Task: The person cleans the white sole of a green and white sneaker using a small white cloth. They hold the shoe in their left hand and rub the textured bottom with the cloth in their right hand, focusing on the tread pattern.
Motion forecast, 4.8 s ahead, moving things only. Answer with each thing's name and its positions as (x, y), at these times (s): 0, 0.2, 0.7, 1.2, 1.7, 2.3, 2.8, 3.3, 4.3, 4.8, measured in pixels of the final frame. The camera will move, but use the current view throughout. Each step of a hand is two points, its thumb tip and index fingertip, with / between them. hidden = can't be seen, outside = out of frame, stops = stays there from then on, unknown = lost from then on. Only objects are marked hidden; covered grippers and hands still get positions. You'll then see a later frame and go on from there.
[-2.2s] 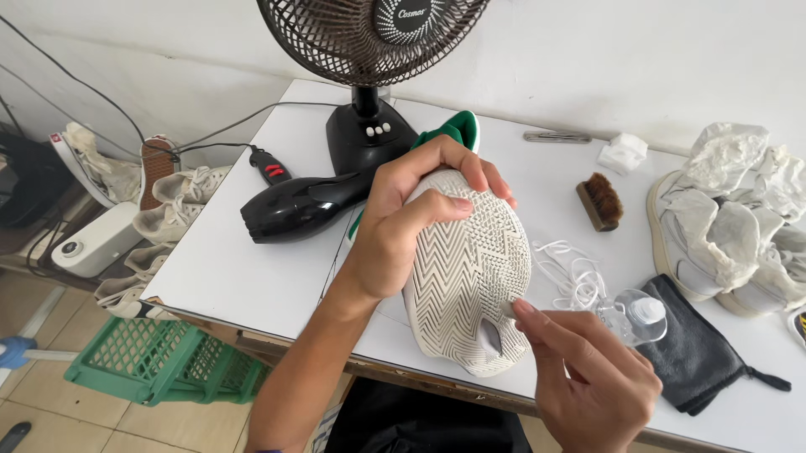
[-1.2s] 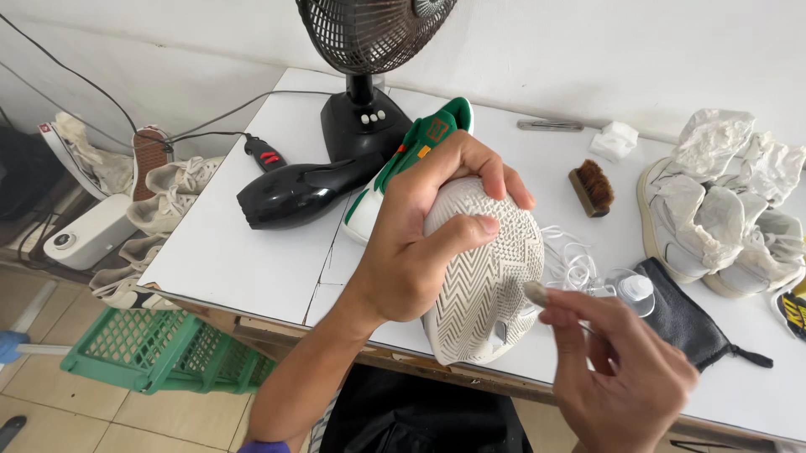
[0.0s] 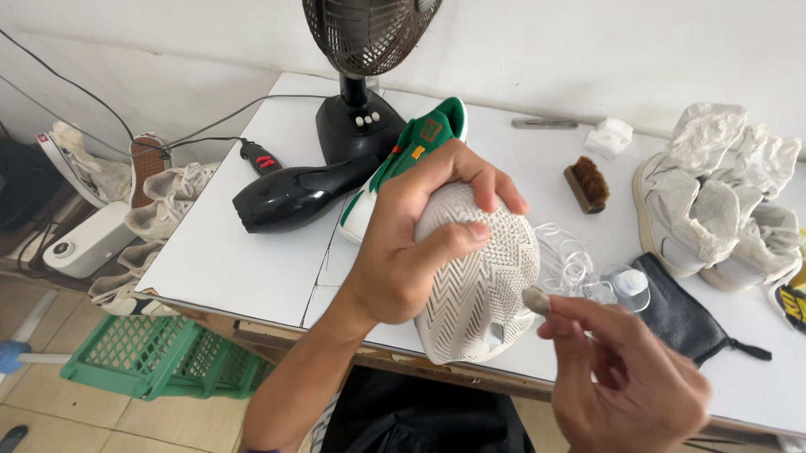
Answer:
green and white sneaker with white patterned sole: (479, 277) (472, 273) (486, 271) (471, 263) (482, 271) (456, 267) (442, 260) (430, 257) (431, 261) (416, 254)
small white cloth wad: (535, 299) (502, 294) (509, 298) (499, 295) (499, 294) (556, 300) (473, 319) (441, 319) (436, 315) (447, 314)
left hand: (480, 225)/(483, 215) (471, 220)/(474, 206) (487, 236)/(484, 241) (469, 222)/(499, 191) (483, 226)/(505, 218) (448, 199)/(474, 206) (419, 189)/(451, 195) (396, 181)/(429, 190) (397, 185)/(424, 195) (383, 180)/(403, 197)
right hand: (570, 299)/(558, 301) (527, 301)/(520, 302) (525, 299)/(519, 304) (529, 301)/(522, 299) (520, 294)/(512, 299) (581, 301)/(579, 302) (502, 324)/(488, 320) (472, 320)/(457, 326) (468, 316)/(454, 319) (470, 321)/(454, 319)

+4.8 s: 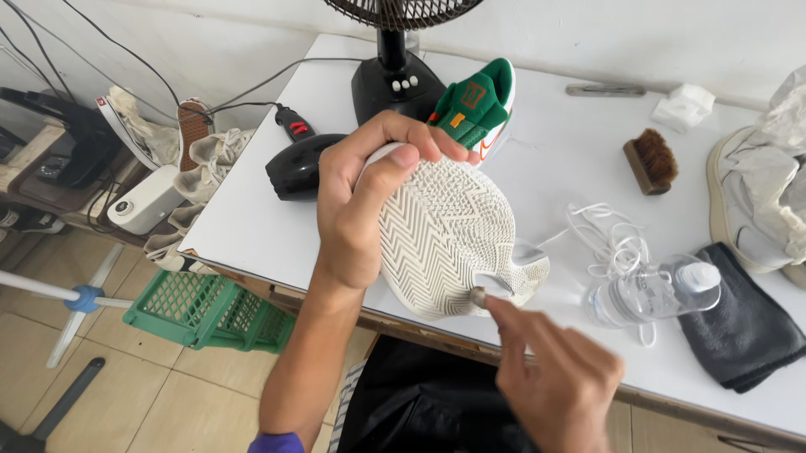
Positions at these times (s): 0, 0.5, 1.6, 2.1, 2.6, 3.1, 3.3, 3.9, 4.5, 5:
green and white sneaker with white patterned sole: (446, 234) (458, 235) (450, 240) (461, 247) (461, 246) (442, 247) (436, 247) (438, 248) (446, 239) (465, 253)
small white cloth wad: (479, 297) (461, 289) (460, 289) (487, 300) (470, 297) (538, 290) (509, 282) (477, 293) (475, 305) (499, 317)
left hand: (413, 149)/(436, 168) (426, 156)/(453, 167) (434, 165)/(456, 176) (443, 178)/(470, 188) (455, 180)/(472, 190) (414, 179)/(445, 184) (402, 176)/(431, 183) (407, 177)/(435, 185) (427, 189)/(452, 195) (459, 215)/(486, 217)
right hand: (503, 307)/(486, 303) (491, 289)/(480, 294) (494, 295)/(473, 294) (519, 300)/(506, 302) (513, 310)/(487, 300) (558, 292)/(553, 299) (526, 292)/(519, 288) (504, 305)/(493, 301) (517, 311)/(486, 313) (518, 323)/(512, 333)

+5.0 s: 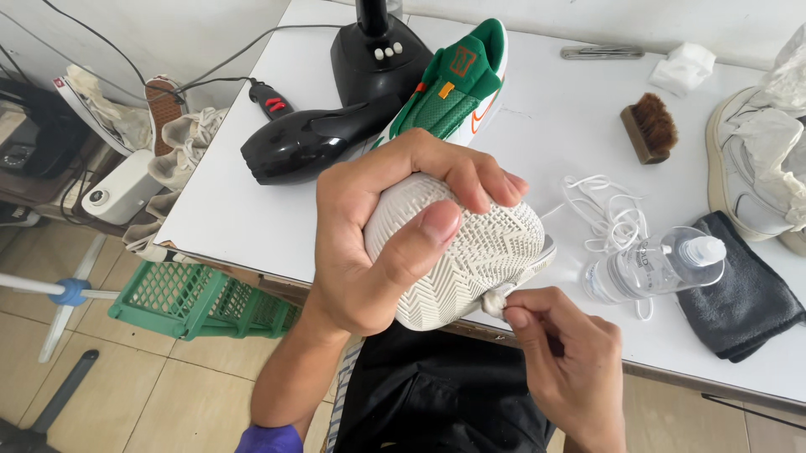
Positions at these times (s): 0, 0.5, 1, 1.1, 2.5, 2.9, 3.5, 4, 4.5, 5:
green and white sneaker with white patterned sole: (458, 249) (471, 265) (473, 257) (455, 239) (435, 258) (461, 268) (478, 283) (412, 312) (440, 402) (439, 406)
small white cloth wad: (495, 302) (485, 317) (477, 308) (482, 292) (474, 313) (484, 317) (519, 373) (540, 334) (541, 337) (527, 349)
left hand: (451, 207)/(481, 205) (466, 227)/(490, 222) (487, 214)/(495, 207) (461, 179)/(469, 189) (421, 212)/(442, 215) (454, 232)/(480, 222) (510, 272)/(526, 249) (400, 198)/(451, 223) (485, 297)/(502, 317) (481, 310)/(497, 322)
right hand: (515, 308)/(508, 318) (516, 318)/(507, 324) (564, 337)/(499, 320) (516, 299)/(499, 308) (535, 317)/(497, 319) (506, 316)/(498, 319) (571, 352)/(522, 367) (549, 332)/(531, 345) (540, 342)/(533, 346) (529, 357)/(512, 360)

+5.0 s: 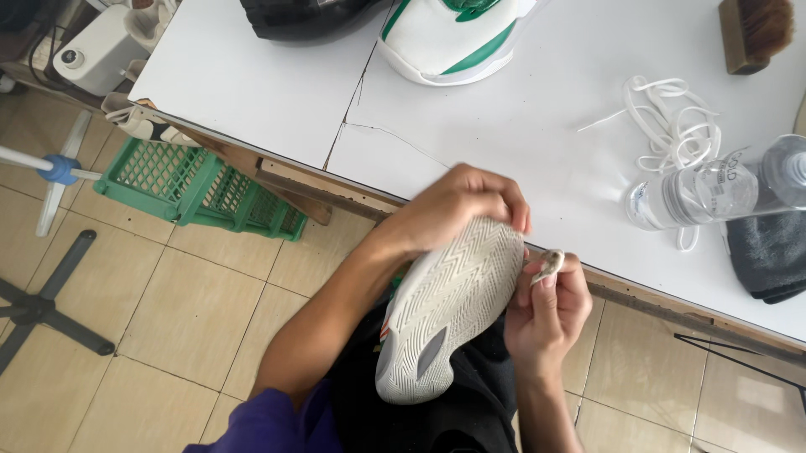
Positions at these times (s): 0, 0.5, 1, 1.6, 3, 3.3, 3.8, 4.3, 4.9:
green and white sneaker with white patterned sole: (448, 308) (419, 329) (434, 326) stops
small white cloth wad: (550, 264) (533, 261) (544, 234) (545, 226) (544, 215) (543, 223) (547, 241) (557, 249) (568, 256)
left hand: (511, 214)/(528, 229) (514, 224)/(554, 226) (543, 255)/(549, 230) (546, 234)/(544, 223) (550, 243)/(548, 218) (547, 231)/(546, 217) (544, 240)/(546, 228) (546, 251)/(552, 243) (549, 257)/(546, 243)
right hand: (551, 272)/(530, 273) (542, 270)/(526, 265) (554, 242)/(546, 240) (544, 237)/(551, 235) (566, 235)/(548, 223) (557, 239)/(563, 231) (559, 244)/(563, 245) (559, 251)/(572, 256) (577, 251)/(581, 245)

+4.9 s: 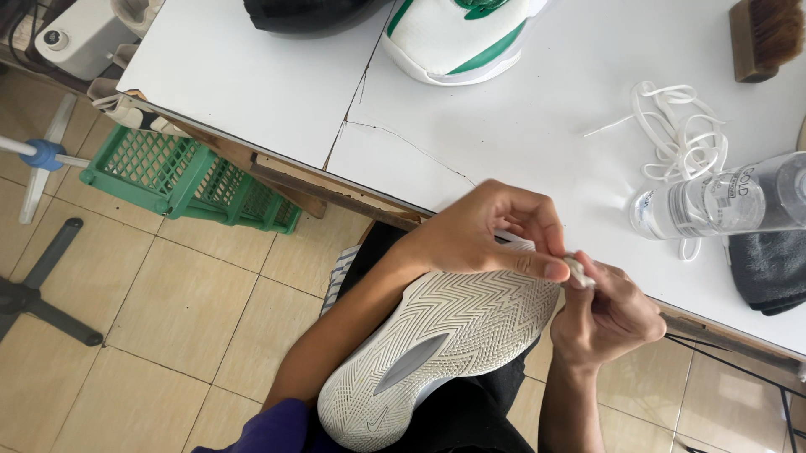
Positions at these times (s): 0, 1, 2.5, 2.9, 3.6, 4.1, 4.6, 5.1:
green and white sneaker with white patterned sole: (436, 345) (431, 352) (426, 361) (423, 367) (425, 364) (425, 384) (422, 382) (430, 385)
small white cloth wad: (577, 271) (489, 309) (519, 307) (494, 314) (506, 311) (475, 322) (506, 329) (479, 333)
left hand: (561, 277)/(557, 260) (587, 269)/(572, 304) (556, 306)/(561, 290) (554, 307)/(557, 290) (552, 300)/(587, 284) (539, 294)/(561, 297) (544, 306)/(562, 309) (544, 297)/(565, 305)
right hand: (583, 264)/(587, 257) (522, 313)/(504, 314) (544, 309)/(536, 311) (518, 322)/(510, 318) (539, 317)/(525, 317) (520, 345)/(492, 329) (526, 339)/(526, 338) (495, 447)/(495, 336)

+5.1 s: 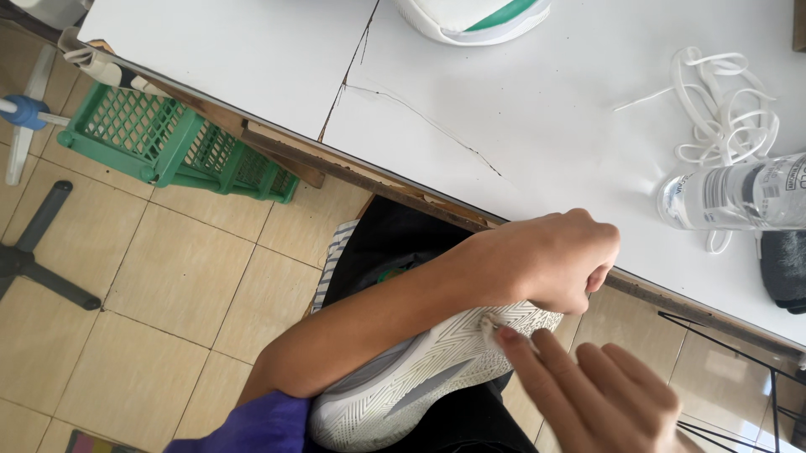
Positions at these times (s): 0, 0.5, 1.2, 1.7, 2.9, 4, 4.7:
small white cloth wad: (490, 330) (526, 318) (470, 325) (504, 316) (513, 323) (517, 339) (492, 325)
left hand: (559, 286)/(580, 295) (562, 293)/(578, 303) (560, 284)/(577, 304) (564, 295)/(583, 303) (568, 297)/(583, 306) (584, 315)/(600, 316) (573, 295)/(599, 306)
right hand: outside/(507, 331) (574, 322)/(556, 328) (506, 352)/(482, 331) (536, 325)/(530, 328) (545, 330)/(537, 336) (551, 334)/(540, 348) (531, 334)/(516, 329)

